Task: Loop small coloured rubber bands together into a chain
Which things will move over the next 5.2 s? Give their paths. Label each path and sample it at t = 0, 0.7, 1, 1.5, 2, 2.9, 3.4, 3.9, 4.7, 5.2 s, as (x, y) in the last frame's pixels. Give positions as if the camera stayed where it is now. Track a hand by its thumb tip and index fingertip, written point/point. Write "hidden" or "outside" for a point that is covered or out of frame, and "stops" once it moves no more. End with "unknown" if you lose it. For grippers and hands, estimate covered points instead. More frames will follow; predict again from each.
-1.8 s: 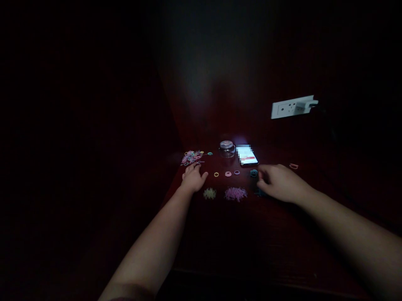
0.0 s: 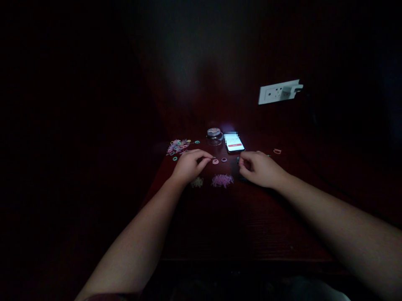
small pale yellow rubber band: (212, 158) (228, 167) (229, 167) (229, 167) (230, 170) (229, 169) (229, 168) (229, 169) (196, 177) (198, 176)
left hand: (210, 159)/(213, 159) (225, 168)/(228, 167) (226, 170)/(228, 164) (226, 170)/(228, 169) (225, 172)/(227, 172) (226, 172)/(226, 173) (225, 171)/(226, 170) (226, 170)/(227, 170) (195, 178)/(197, 178) (195, 177)/(197, 176)
right hand: (241, 167)/(243, 169) (233, 169)/(233, 170) stops

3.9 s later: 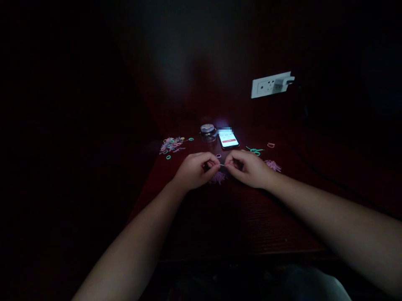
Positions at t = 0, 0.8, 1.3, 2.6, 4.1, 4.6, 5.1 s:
small pale yellow rubber band: (222, 166) (190, 175) (192, 174) hidden hidden hidden hidden
left hand: (219, 167)/(220, 166) (189, 176)/(191, 176) (188, 175)/(191, 174) (194, 186)/(199, 177) (186, 157)/(183, 151) (186, 154)/(183, 150) (175, 152)/(176, 152)
right hand: (227, 167)/(228, 169) (228, 168)/(228, 168) (228, 166)/(229, 166) (229, 161)/(230, 163) (230, 160)/(230, 162) stops

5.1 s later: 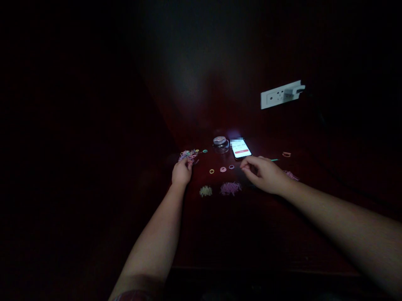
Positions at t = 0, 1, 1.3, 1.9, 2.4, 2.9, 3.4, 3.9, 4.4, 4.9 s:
left hand: (191, 164)/(192, 163) (235, 175)/(234, 174) (233, 175)/(233, 174) (231, 174)/(231, 172) (231, 174)/(231, 171) (234, 177)/(236, 172) (229, 172)/(231, 174) (235, 175)/(235, 175) (234, 176)/(234, 177) (235, 177)/(232, 178)
right hand: (245, 169)/(244, 172) (240, 176)/(238, 176) (240, 176)/(240, 178) (241, 174)/(241, 177) (241, 177)/(239, 173) (241, 174)/(241, 177) (246, 167)/(248, 170) (241, 176)/(242, 178) stops

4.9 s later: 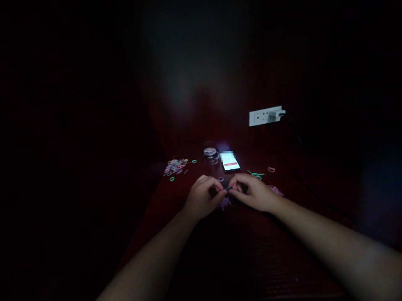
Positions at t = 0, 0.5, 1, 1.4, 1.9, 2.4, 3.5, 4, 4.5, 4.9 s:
left hand: (225, 191)/(222, 192) (225, 191)/(226, 187) (225, 191)/(228, 186) (225, 191)/(226, 189) (225, 192)/(224, 190) (226, 191)/(224, 189) (226, 191)/(228, 187) (228, 192)/(229, 190) (228, 192)/(225, 190) (229, 196)/(228, 190)

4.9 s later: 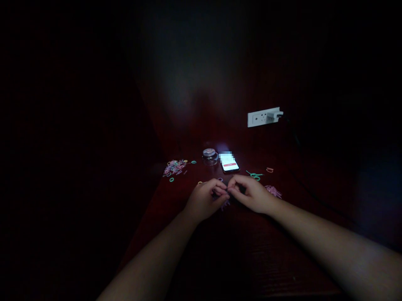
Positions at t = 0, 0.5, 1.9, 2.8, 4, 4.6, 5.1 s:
small teal rubber band: (228, 192) (227, 189) (241, 187) (244, 191) hidden hidden hidden
left hand: (228, 197)/(227, 191) (223, 191)/(223, 190) (224, 193)/(223, 189) (224, 194)/(225, 192) (225, 194)/(226, 191) (219, 189)/(220, 187) (182, 180)/(183, 175)
right hand: (229, 190)/(230, 193) (231, 192)/(228, 188) (244, 185)/(242, 188) (252, 192)/(247, 192) (240, 202)/(237, 195) (240, 203)/(234, 197) (238, 193)/(234, 192)

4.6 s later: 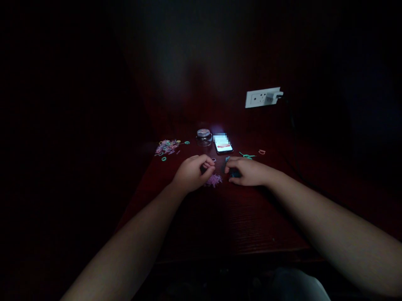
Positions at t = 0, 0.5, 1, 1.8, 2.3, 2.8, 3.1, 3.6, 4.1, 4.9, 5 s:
small purple rubber band: hidden hidden hidden (220, 164) (218, 165) (220, 167) (221, 168) (221, 169) (220, 168) (212, 175) (215, 174)
left hand: (212, 168)/(213, 166) (176, 161)/(177, 155) (184, 159)/(182, 154) (216, 166)/(218, 165) (216, 168)/(217, 163) (216, 167)/(217, 167) (218, 171)/(219, 169) (218, 170)/(218, 170) (215, 170)/(216, 171) (211, 175)/(213, 176) (211, 173)/(213, 174)
right hand: (232, 182)/(227, 176) (231, 173)/(227, 171) (228, 170)/(224, 168) (223, 167)/(221, 166) (224, 166)/(223, 168) (224, 167)/(224, 168) (224, 169)/(224, 171) (226, 170)/(225, 171) (226, 169)/(226, 172) (226, 171)/(225, 173) (224, 174)/(224, 174)

